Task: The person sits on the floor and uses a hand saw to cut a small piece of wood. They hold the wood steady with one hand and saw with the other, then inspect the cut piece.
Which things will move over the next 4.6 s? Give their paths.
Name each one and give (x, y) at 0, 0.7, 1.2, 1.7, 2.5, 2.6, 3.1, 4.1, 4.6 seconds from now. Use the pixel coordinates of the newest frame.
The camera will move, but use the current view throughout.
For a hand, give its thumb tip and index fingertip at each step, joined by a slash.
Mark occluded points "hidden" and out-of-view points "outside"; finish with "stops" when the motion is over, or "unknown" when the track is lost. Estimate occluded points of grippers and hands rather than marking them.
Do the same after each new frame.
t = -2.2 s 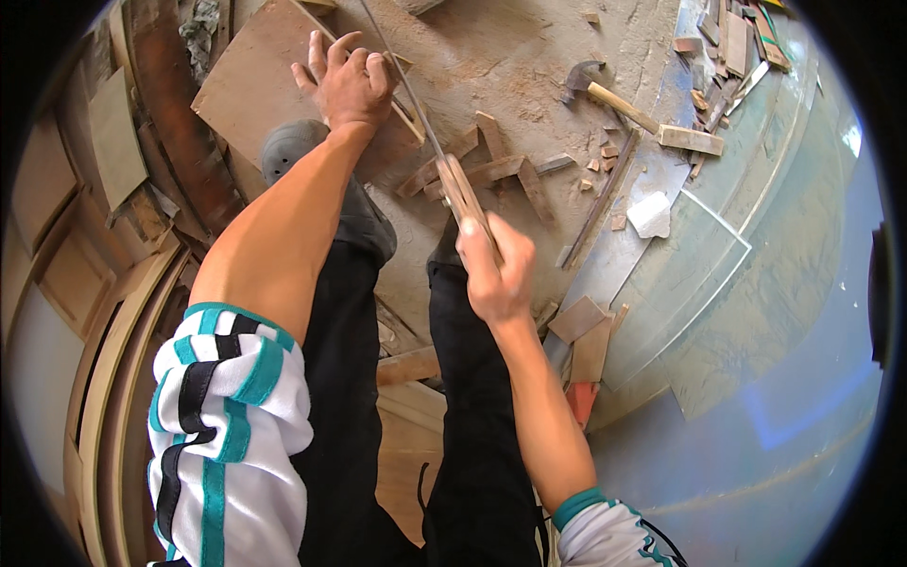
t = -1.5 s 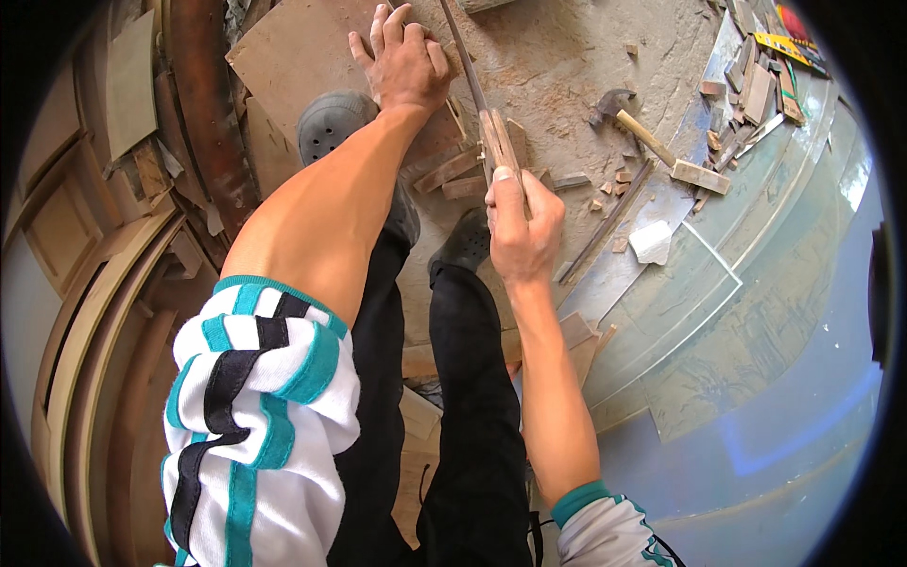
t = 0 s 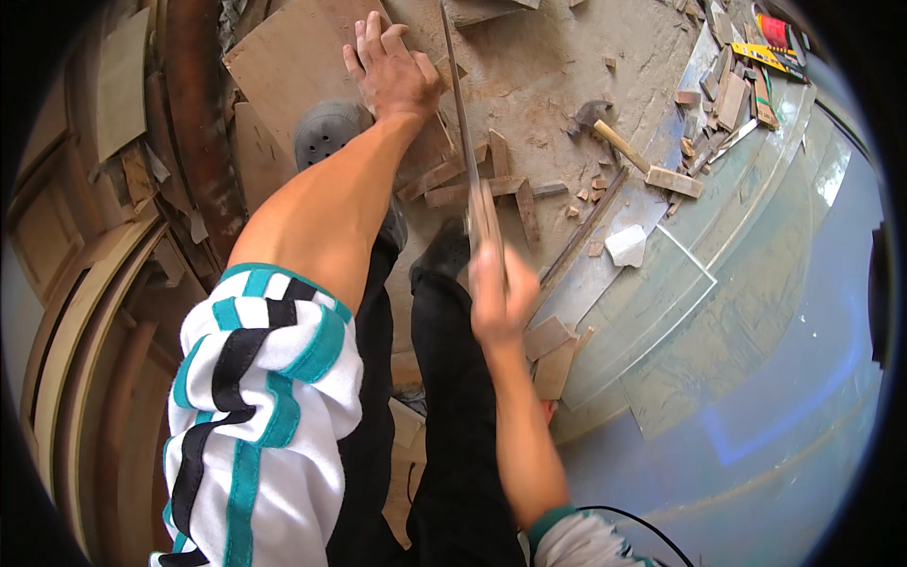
hand saw with wooden handle: (471, 163) (473, 212) (469, 185) (469, 86) (469, 101) (469, 127) (464, 202) (459, 121) (452, 84)
left hand: (420, 55)/(405, 26) (415, 55)/(400, 25) (417, 49)/(401, 19) (422, 49)/(405, 18) (422, 52)/(404, 19) (418, 54)/(400, 20) (411, 53)/(391, 22) (418, 43)/(399, 24) (395, 16)/(371, 4)
right hand: (486, 231)/(474, 249) (486, 275)/(476, 292) (478, 257)/(472, 270) (474, 178)/(468, 200) (473, 187)/(470, 205) (473, 211)/(468, 226) (473, 271)/(466, 274) (461, 154)/(462, 175) (456, 114)/(456, 137)

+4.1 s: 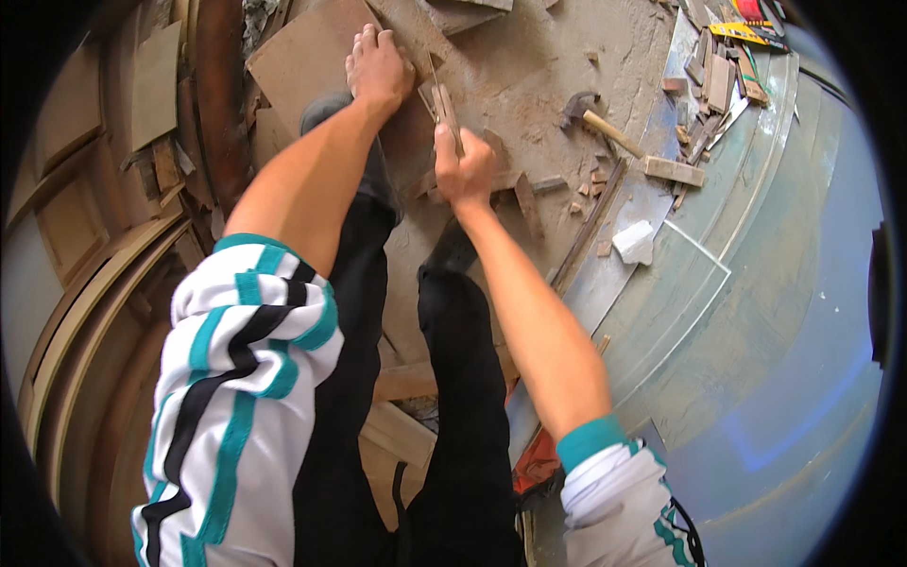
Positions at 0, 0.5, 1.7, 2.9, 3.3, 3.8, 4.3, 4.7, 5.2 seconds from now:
hand saw with wooden handle: (441, 99) (431, 67) (437, 71) (458, 157) (453, 143) (453, 139) (430, 66) (432, 46) (427, 70)
left hand: (410, 46)/(394, 32) (390, 25)/(371, 17) (392, 26)/(361, 9) (389, 25)/(360, 10) (389, 26)/(359, 11) (388, 22)/(350, 11) stops
right hand: (443, 125)/(449, 149) (434, 89)/(440, 115) (450, 109)/(451, 142) (474, 221)/(467, 241) (468, 223)/(467, 229) (465, 202)/(466, 219) (439, 126)/(441, 159) (440, 100)/(440, 129) (433, 132)/(435, 155)

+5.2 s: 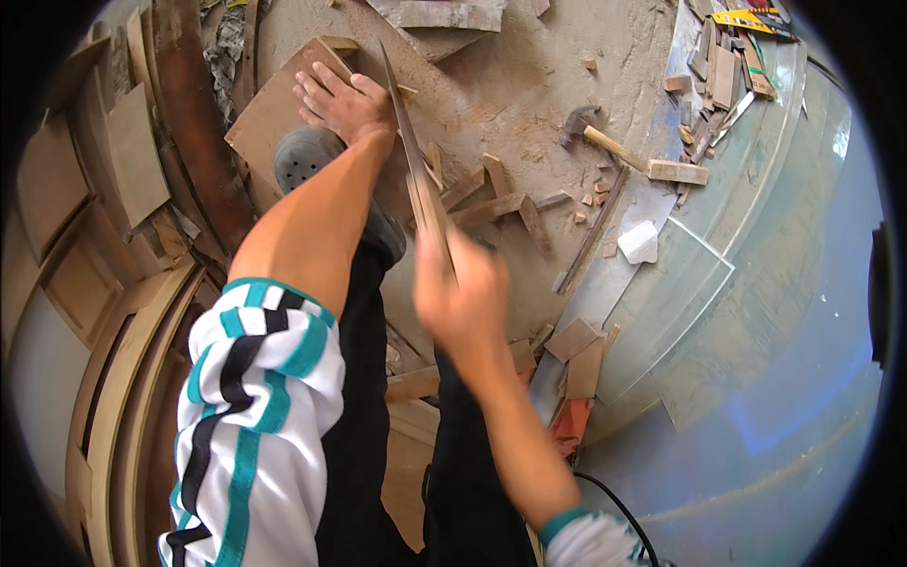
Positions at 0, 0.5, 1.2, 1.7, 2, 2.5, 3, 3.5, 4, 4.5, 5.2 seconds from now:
hand saw with wooden handle: (415, 163) (449, 231) (432, 155) (433, 151) (446, 182) (439, 172) (427, 142) (432, 154) (431, 159) (399, 95) (447, 232)
right hand: (434, 246)/(439, 257) (470, 288)/(470, 300) (462, 219)/(467, 234) (465, 216)/(477, 232) (480, 253)/(486, 264) (471, 234)/(479, 249) (465, 216)/(473, 231) (456, 208)/(461, 227) (456, 200)/(463, 245) (426, 154)/(440, 197) (467, 308)/(463, 313)

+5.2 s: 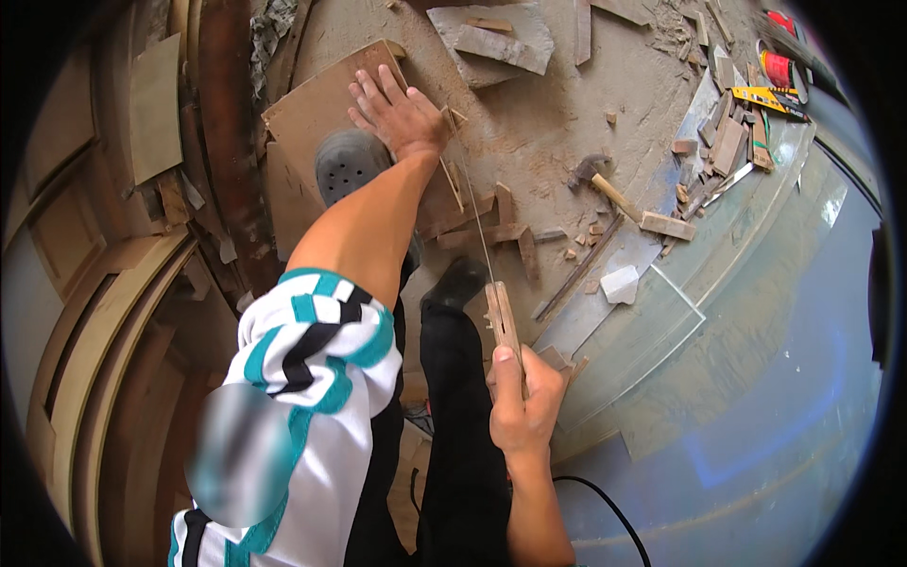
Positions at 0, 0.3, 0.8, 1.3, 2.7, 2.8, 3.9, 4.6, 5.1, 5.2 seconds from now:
hand saw with wooden handle: (486, 258) (466, 185) (479, 248) (482, 251) (470, 161) (471, 142) (468, 215) (471, 156) (495, 239) (498, 208)
right hand: (495, 325)/(485, 329) (475, 243)/(472, 262) (489, 308)/(480, 316) (483, 314)/(479, 327) (476, 242)/(476, 258) (473, 221)/(472, 239) (483, 292)/(482, 305) (474, 193)/(466, 226) (510, 309)/(505, 341) (514, 266)/(511, 301)

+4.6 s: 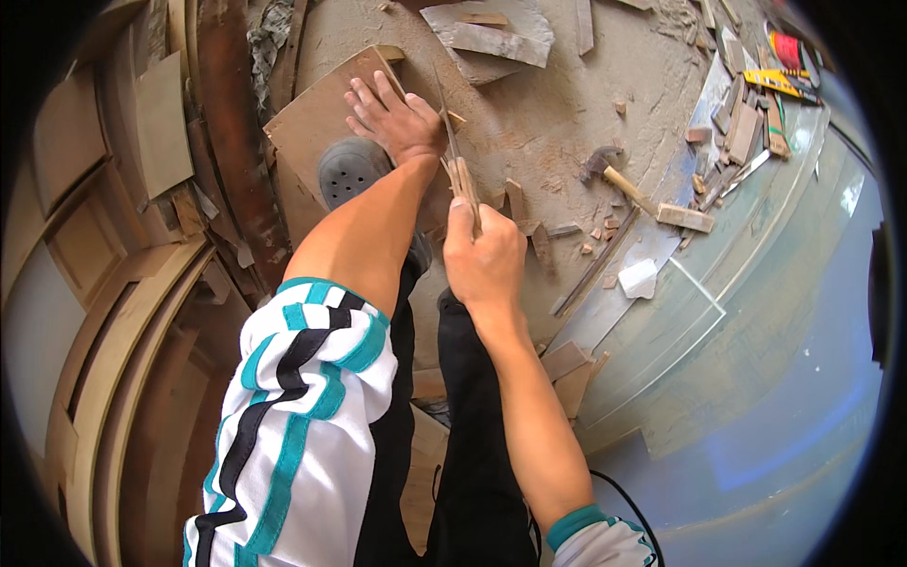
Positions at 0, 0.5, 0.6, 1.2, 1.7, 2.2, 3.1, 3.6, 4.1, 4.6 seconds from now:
hand saw with wooden handle: (455, 156) (478, 242) (481, 209) (458, 153) (455, 187) (465, 227) (473, 234) (480, 247) (480, 254) (469, 202)
short dark wood strip: (453, 120) (450, 119) (458, 118) (461, 118) (450, 117) (451, 115) (444, 114) (440, 109) stops
right hand: (459, 194)/(459, 227) (495, 314)/(496, 345) (500, 269)/(503, 302) (471, 186)/(479, 228) (480, 240)/(483, 277) (478, 282)/(478, 306) (481, 289)/(476, 299) (490, 306)/(484, 308) (490, 306)/(487, 303) (481, 248)/(477, 253)

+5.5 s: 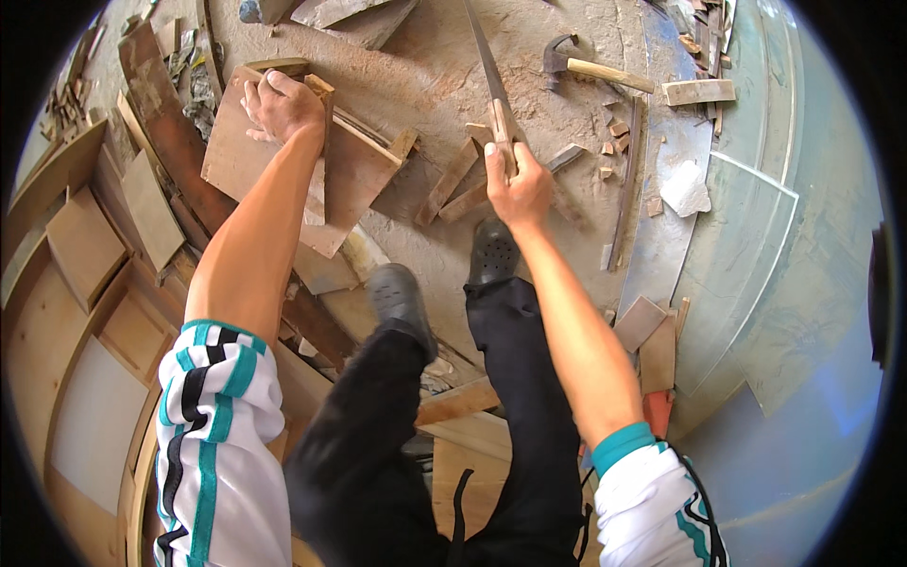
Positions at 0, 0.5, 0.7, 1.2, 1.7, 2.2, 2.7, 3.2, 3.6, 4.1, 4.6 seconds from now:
hand saw with wooden handle: (496, 92) (502, 102) (501, 113) (459, 206) (540, 238) (487, 159) (516, 183) (460, 272) stops
short dark wood strip: (316, 167) (309, 152) (311, 131) (397, 167) (477, 163) (453, 169) (434, 178) (412, 322) (416, 335) (399, 335) (388, 341)
left hand: (276, 72)/(273, 71) (313, 62)/(313, 68) (327, 42)/(346, 45) (443, 90)/(441, 113) (553, 119)/(538, 110) (504, 110)/(492, 127) (472, 189)/(465, 169) (363, 311)/(405, 259) (330, 318)/(410, 278) (337, 297)/(405, 269) (352, 296)/(402, 278)
right hand: (490, 147)/(507, 167) (496, 126)/(521, 120) (513, 112)/(533, 103) (533, 111)/(546, 95) (619, 149)/(662, 139) (553, 58)/(595, 54) (551, 134)/(565, 129) (482, 144)/(487, 130) (435, 352)/(419, 362) (409, 347)/(400, 361) (408, 335)/(409, 333)

